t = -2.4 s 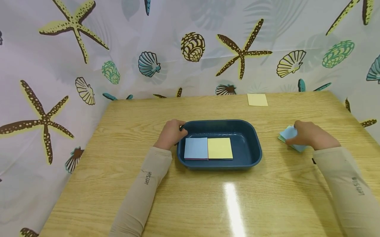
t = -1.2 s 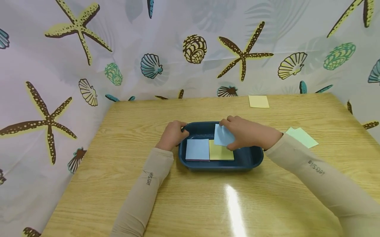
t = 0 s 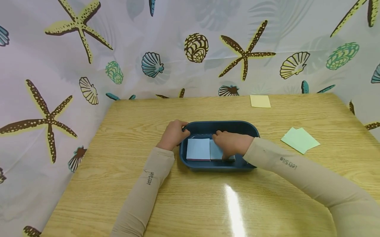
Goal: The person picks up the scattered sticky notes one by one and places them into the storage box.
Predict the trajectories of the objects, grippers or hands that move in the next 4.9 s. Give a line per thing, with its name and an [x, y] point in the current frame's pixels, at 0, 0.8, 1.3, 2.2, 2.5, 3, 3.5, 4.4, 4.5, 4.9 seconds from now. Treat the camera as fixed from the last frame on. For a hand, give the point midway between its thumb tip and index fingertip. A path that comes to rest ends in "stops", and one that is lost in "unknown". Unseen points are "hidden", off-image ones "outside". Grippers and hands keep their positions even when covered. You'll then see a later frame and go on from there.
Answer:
green sticky note pad: [297, 140] [297, 140] [297, 140] [297, 139] [297, 139] [297, 139] [296, 138] [295, 134] [293, 132] [279, 120]
right hand: [217, 148] [259, 115] [293, 136] [293, 137] [294, 137] [294, 137] [293, 136] [291, 132] [290, 129] [275, 120]

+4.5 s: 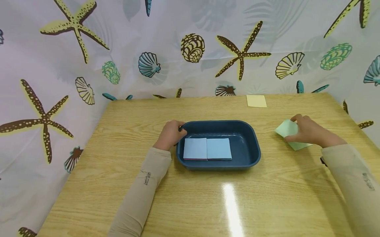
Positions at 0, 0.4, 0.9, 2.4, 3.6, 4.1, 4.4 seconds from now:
green sticky note pad: [289, 131] [274, 119] [231, 132] [218, 148] stops
right hand: [285, 129] [270, 120] [230, 131] [215, 147] [276, 121] [288, 135] [287, 136]

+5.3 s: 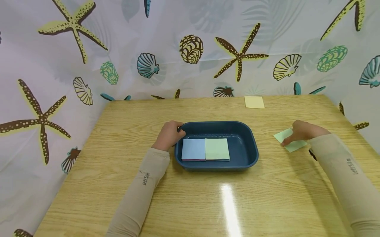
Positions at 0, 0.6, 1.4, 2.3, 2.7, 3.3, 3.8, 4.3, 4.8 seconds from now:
green sticky note pad: [290, 140] [286, 139] [283, 138] [265, 116] [234, 129] [217, 146] stops
right hand: [284, 137] [282, 136] [278, 135] [262, 118] [232, 130] [215, 145] [212, 147] stops

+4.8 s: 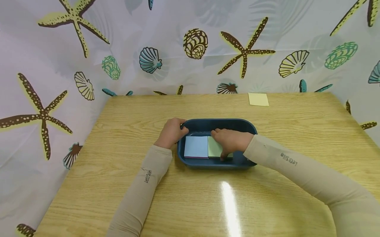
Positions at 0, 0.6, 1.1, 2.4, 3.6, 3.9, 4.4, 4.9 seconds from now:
yellow sticky note pad: [258, 99] [258, 99] [257, 100] [260, 101] [225, 123] [218, 139] [217, 148] [217, 148]
right hand: [216, 147] [224, 107] [253, 100] [258, 104] [225, 121] [219, 138] [217, 147] [216, 147]

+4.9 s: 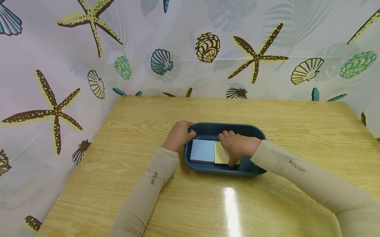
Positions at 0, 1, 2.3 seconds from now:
yellow sticky note pad: [225, 153] [226, 151] [229, 145]
right hand: [224, 152] [221, 148] [264, 139]

